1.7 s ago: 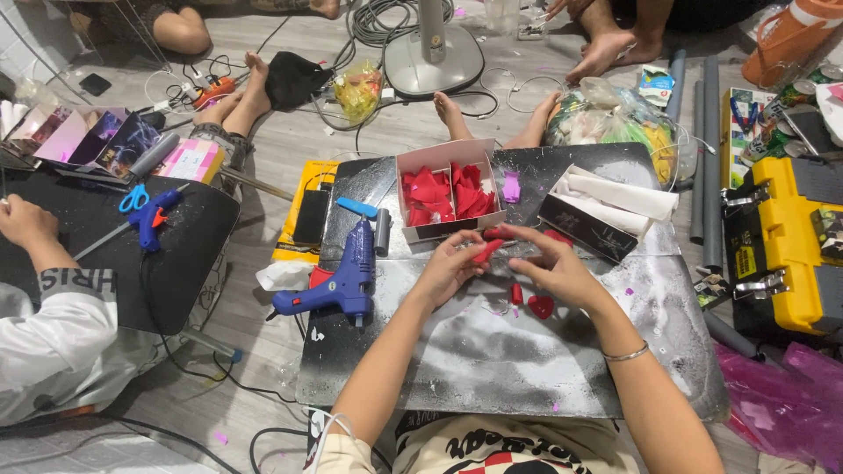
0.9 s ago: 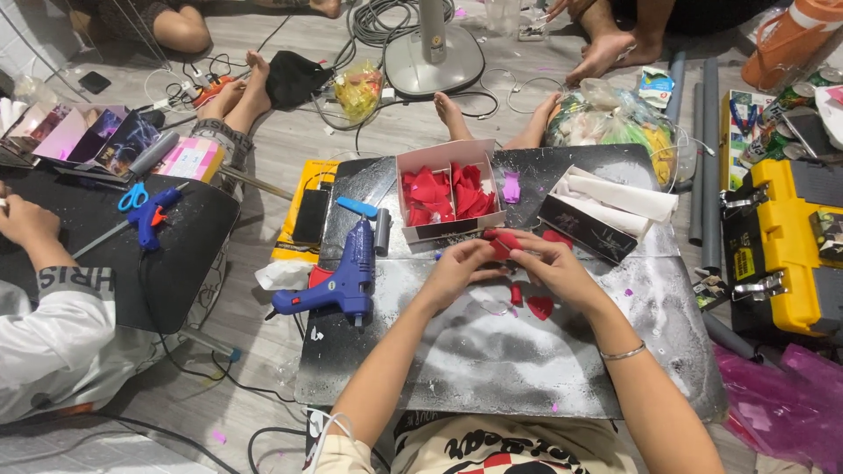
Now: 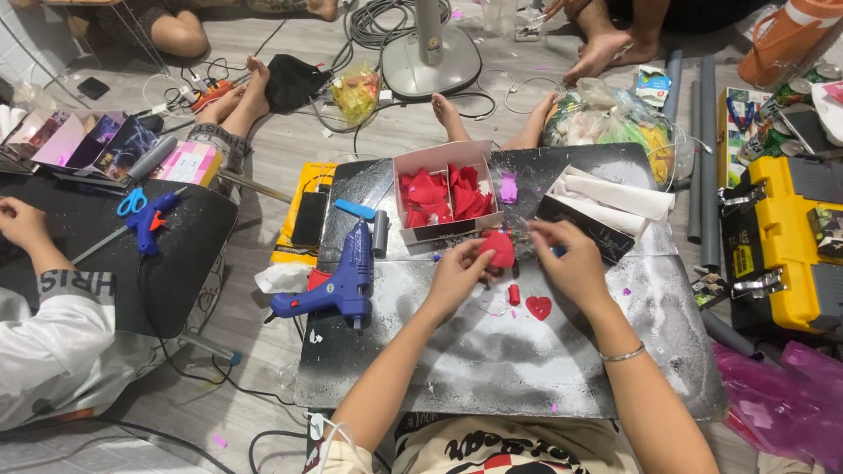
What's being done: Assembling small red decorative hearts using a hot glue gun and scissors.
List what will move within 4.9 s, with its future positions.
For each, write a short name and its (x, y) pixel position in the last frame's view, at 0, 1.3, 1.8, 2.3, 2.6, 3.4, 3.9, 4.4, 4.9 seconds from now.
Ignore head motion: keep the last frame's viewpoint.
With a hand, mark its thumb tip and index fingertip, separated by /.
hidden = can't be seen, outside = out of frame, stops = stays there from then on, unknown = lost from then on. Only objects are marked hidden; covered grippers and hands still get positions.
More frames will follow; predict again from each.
black and silver lap table: (506, 283) (531, 285) (525, 264) (528, 217) (530, 217) (509, 226) (496, 220) (510, 224) (500, 220)
blue-handled scissors: (549, 246) (556, 218) stops
large red heart-shaped petal: (497, 249) (499, 199) stops
right hand: (531, 238)/(528, 226) (472, 422)/(439, 389) (480, 397)/(439, 368) (460, 326)/(437, 302) (464, 319)/(443, 290) (502, 319)/(474, 292) (695, 325)/(715, 324) (703, 316)/(697, 299) (672, 318)/(689, 303)

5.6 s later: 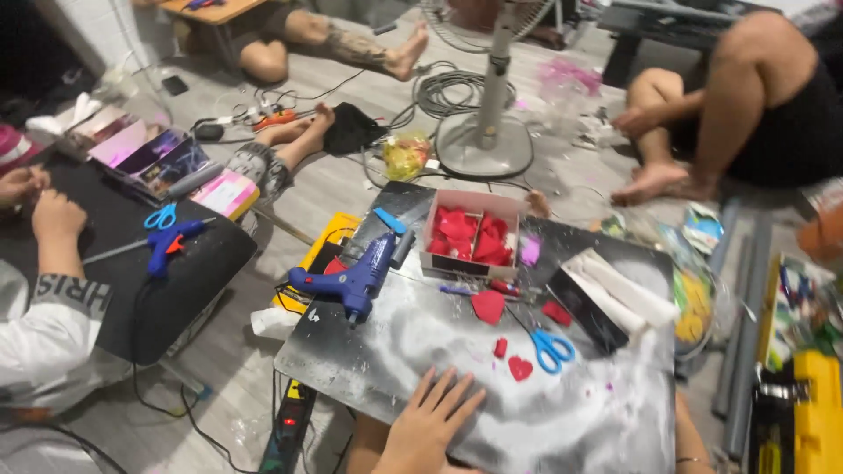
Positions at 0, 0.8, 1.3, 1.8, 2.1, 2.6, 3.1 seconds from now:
black and silver lap table: (501, 336) (475, 296) (479, 309) (461, 295) (477, 277) (467, 288) (468, 305)
clear plastic bag of green, yellow and white materials: (678, 290) (644, 212) (668, 234) (693, 256) stops
left hand: (492, 466)/(485, 393) (446, 397)/(456, 371) (451, 409)/(464, 380) (498, 426)/(467, 342) (521, 395)/(479, 320) (475, 398)/(478, 335) (468, 415)/(481, 356)
right hand: (657, 315)/(648, 315) (691, 246)/(685, 250) unknown

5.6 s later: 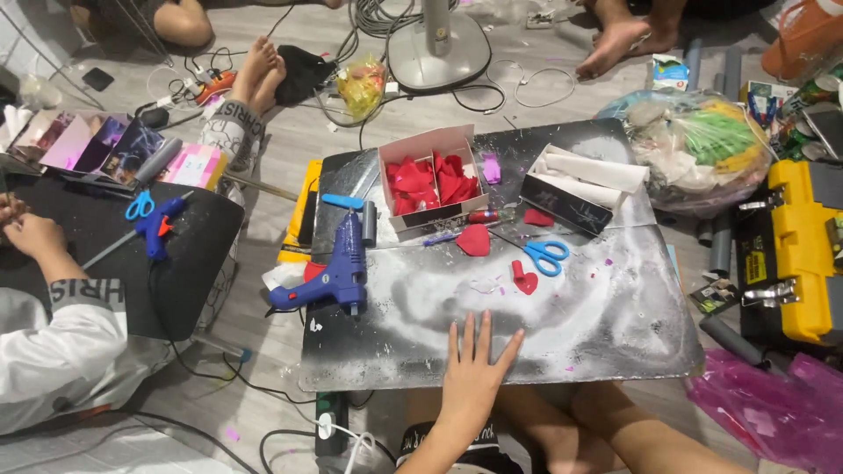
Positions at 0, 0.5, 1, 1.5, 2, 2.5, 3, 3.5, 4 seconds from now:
curled red petal: (539, 217) (539, 217) (539, 217) (539, 217) (539, 217) (539, 217) (535, 210) (500, 212) (479, 215)
small rolled red petal: (518, 270) (518, 270) (518, 270) (518, 270) (518, 270) (526, 252) (508, 245) stops
left hand: (492, 366)/(521, 328) (499, 372)/(524, 332) (480, 216)/(465, 190) (442, 203)/(447, 183) (457, 209)/(459, 208) (511, 246)/(507, 234) (461, 211)/(468, 204) (498, 222)/(489, 201) (478, 213)/(478, 205)

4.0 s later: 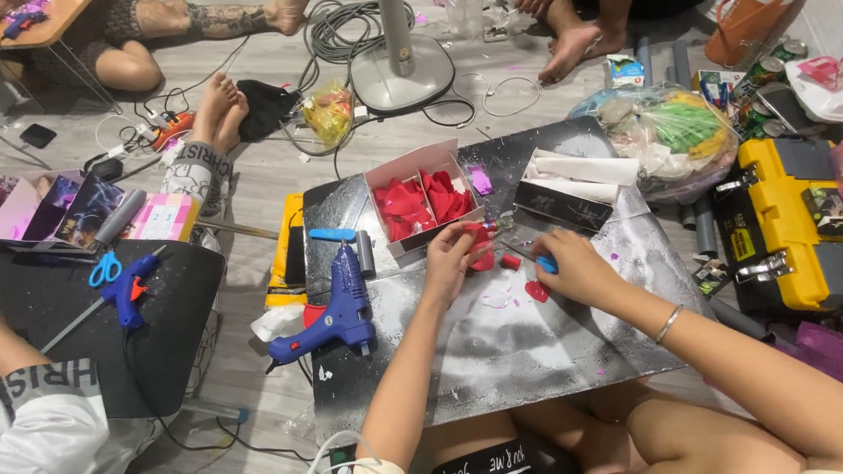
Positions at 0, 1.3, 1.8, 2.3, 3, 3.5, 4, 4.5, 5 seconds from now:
curled red petal: (477, 233) (501, 257) (501, 253) (499, 251) (504, 257) (500, 249) (493, 237) (504, 251) (500, 260)
left hand: (475, 231)/(474, 223) (503, 260)/(504, 232) (502, 256)/(505, 232) (501, 257)/(503, 233) (502, 259)/(507, 236) (500, 255)/(502, 236) (495, 247)/(491, 226) (500, 263)/(503, 231) (498, 260)/(502, 237)
right hand: (536, 272)/(537, 255) (521, 267)/(505, 252) (522, 268)/(504, 249) (523, 265)/(505, 248) (537, 256)/(509, 248) (536, 247)/(509, 241) (530, 251)/(510, 217) (524, 268)/(507, 242) (527, 260)/(504, 256)

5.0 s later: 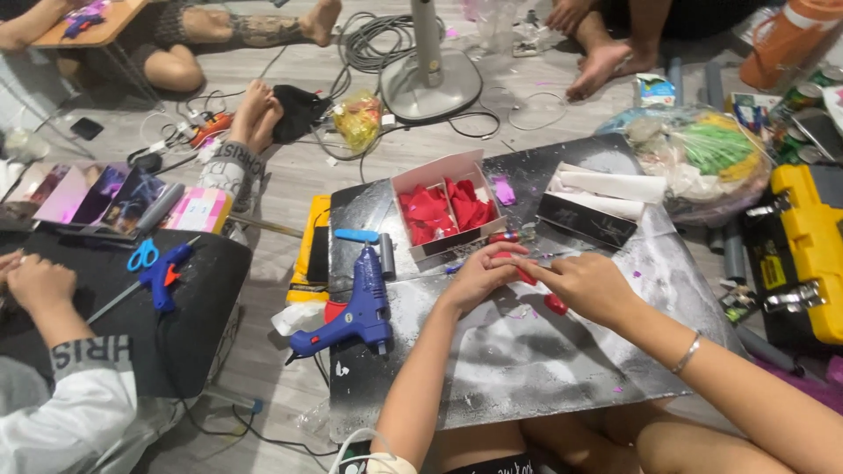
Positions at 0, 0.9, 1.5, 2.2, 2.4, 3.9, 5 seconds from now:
curled red petal: (522, 270) (512, 258) (509, 244) (515, 262) (513, 255) (513, 257) (521, 260)
left hand: (519, 269)/(524, 247) (513, 263)/(514, 247) (507, 252)/(503, 225) (514, 267)/(520, 244) (514, 264)/(518, 246) (507, 256)/(513, 233) (514, 260)/(519, 243)
right hand: (549, 271)/(525, 265) (548, 258)/(522, 251) (540, 280)/(531, 232) (543, 263)/(525, 258) (544, 261)/(523, 254) (555, 272)/(535, 237) (543, 266)/(529, 258)

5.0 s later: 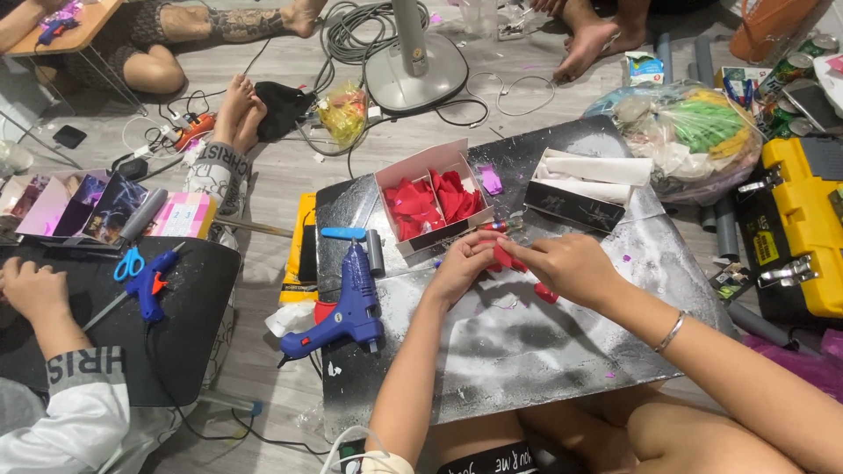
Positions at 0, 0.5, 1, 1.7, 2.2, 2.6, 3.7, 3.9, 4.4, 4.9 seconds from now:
blue-handled scissors: hidden hidden (543, 279) (533, 267) (526, 274) (538, 276) (549, 288) (566, 296) (560, 299) (556, 305)
curled red petal: (504, 252) (504, 245) (491, 236) (500, 241) (499, 254) (502, 257) (509, 266) stops
left hand: (498, 252)/(503, 234) (501, 251)/(503, 237) (485, 238)/(486, 227) (490, 242)/(489, 230) (503, 250)/(501, 233) (505, 250)/(505, 244) (513, 263)/(514, 257) stops
right hand: (525, 256)/(511, 249) (550, 206)/(532, 179) (527, 280)/(518, 245) (523, 263)/(509, 246) (523, 274)/(509, 264) (526, 277)/(512, 266) (523, 274)/(506, 271) (524, 271)/(509, 270) (528, 273)/(513, 274) (521, 275)/(526, 286)

